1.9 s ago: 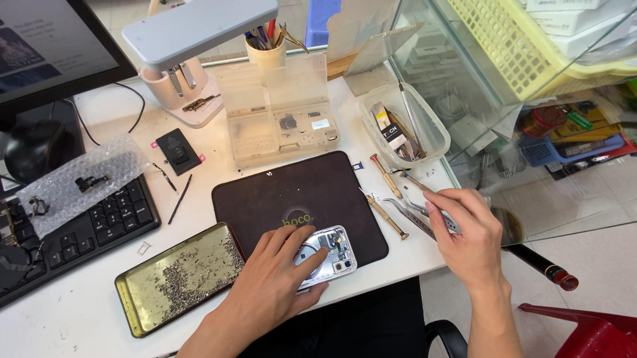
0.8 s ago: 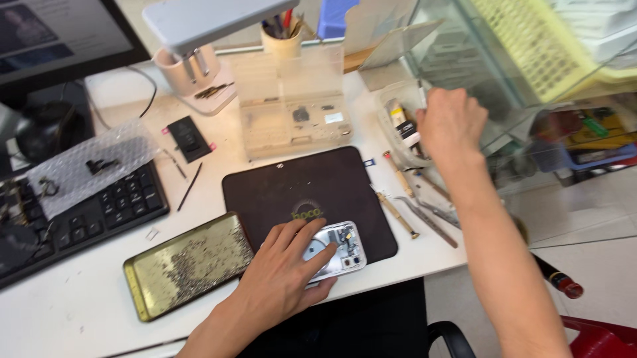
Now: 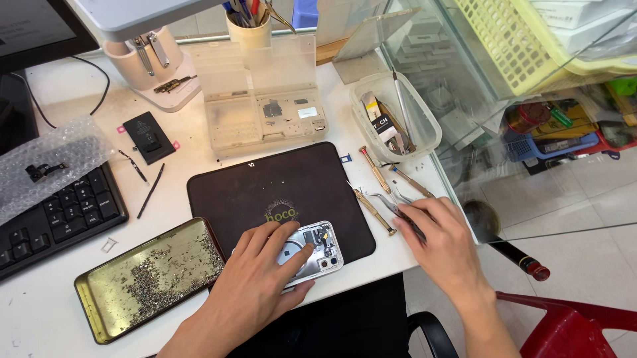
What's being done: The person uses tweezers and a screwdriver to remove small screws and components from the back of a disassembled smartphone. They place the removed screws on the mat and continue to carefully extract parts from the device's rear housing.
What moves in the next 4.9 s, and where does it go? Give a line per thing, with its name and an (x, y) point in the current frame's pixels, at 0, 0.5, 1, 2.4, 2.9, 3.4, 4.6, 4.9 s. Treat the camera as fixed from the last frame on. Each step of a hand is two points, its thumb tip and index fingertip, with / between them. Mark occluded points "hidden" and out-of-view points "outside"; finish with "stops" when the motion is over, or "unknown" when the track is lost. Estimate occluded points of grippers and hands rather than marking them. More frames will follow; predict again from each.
curved metal tweezers: (405, 219) (392, 230) (341, 236) (335, 232) stops
left hand: (308, 286)/(307, 246) (308, 292)/(296, 225) (310, 286)/(301, 227) stops
right hand: (399, 223)/(401, 208) (389, 230)/(398, 219) (339, 241)/(333, 221) (336, 239)/(328, 227) (334, 239)/(326, 225) (337, 246)/(326, 231) stops

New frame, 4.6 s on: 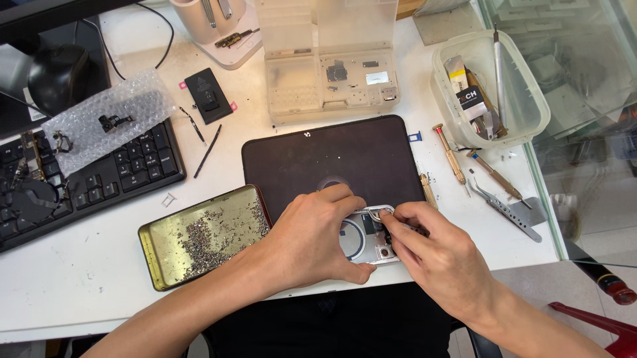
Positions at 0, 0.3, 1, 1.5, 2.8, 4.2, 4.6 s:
curved metal tweezers: (400, 223) (402, 223) (401, 226) (401, 226) (386, 211) (373, 208) (385, 180)
left hand: (368, 272)/(357, 210) (367, 271)/(357, 210) (368, 275)/(357, 214) (369, 276)/(357, 214) (359, 282)/(350, 184) (362, 285)/(341, 170) (361, 289)/(342, 173)
right hand: (393, 239)/(382, 215) (394, 240)/(383, 216) (395, 238)/(383, 219) (397, 237)/(385, 220) (370, 221)/(367, 206) (367, 219)/(367, 206) (370, 194)/(374, 187)

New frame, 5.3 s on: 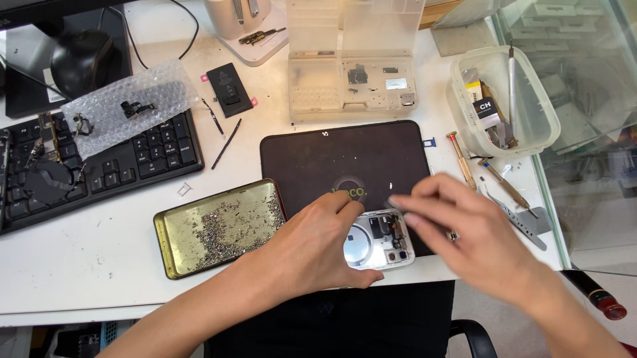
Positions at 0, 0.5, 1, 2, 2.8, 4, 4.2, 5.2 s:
curved metal tweezers: (414, 214) (398, 234) (394, 230) (392, 231) (391, 232) (392, 233) (391, 232) (396, 231)
right hand: (409, 223)/(397, 200) (392, 238)/(386, 218) (389, 232)/(381, 215) (388, 239)/(379, 217) (388, 241)/(382, 220) (390, 241)/(382, 221) (388, 242)/(380, 220) (393, 239)/(386, 221)

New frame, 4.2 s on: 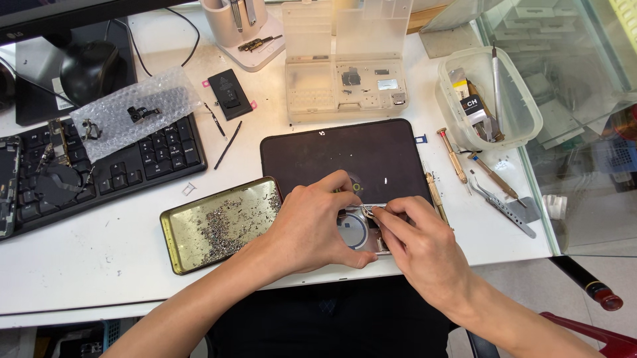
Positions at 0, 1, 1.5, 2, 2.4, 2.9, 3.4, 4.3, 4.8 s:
smartphone rear housing: (360, 231) (363, 232) (364, 235) (363, 241) (361, 239) (361, 236) (360, 232) (362, 216) (360, 216)
curved metal tweezers: (384, 221) (389, 220) (382, 204) (363, 210) (367, 211) (400, 181) (427, 170) (391, 212) (386, 210)
left hand: (367, 261)/(351, 207) (366, 264)/(352, 208) (367, 270)/(353, 176) (367, 269)/(344, 158) (365, 271)/(345, 160) (367, 273)/(350, 163) (361, 273)/(360, 185) (369, 248)/(353, 184) (368, 251)/(351, 185)
right hand: (382, 230)/(374, 210) (386, 227)/(380, 211) (368, 213)/(368, 199) (378, 216)/(375, 207) (373, 219)/(368, 203) (388, 196)/(394, 186) (410, 177)/(402, 166) (389, 218)/(381, 200) (387, 215)/(379, 198)

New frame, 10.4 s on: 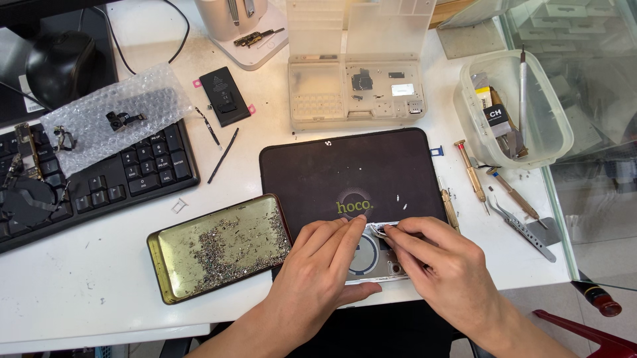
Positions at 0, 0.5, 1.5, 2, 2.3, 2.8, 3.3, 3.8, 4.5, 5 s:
curved metal tweezers: (397, 242) (397, 243) (399, 242) (398, 244) (411, 247) (409, 244) (406, 243) (411, 246) (411, 245) (402, 248)
right hand: (398, 249)/(389, 228) (398, 249)/(389, 229) (399, 251)/(390, 229) (395, 257)/(387, 232) (408, 253)/(403, 231) (405, 246)/(399, 225) (406, 248)/(400, 226) (408, 252)/(402, 230) (407, 249)/(402, 228) (400, 253)/(392, 231)

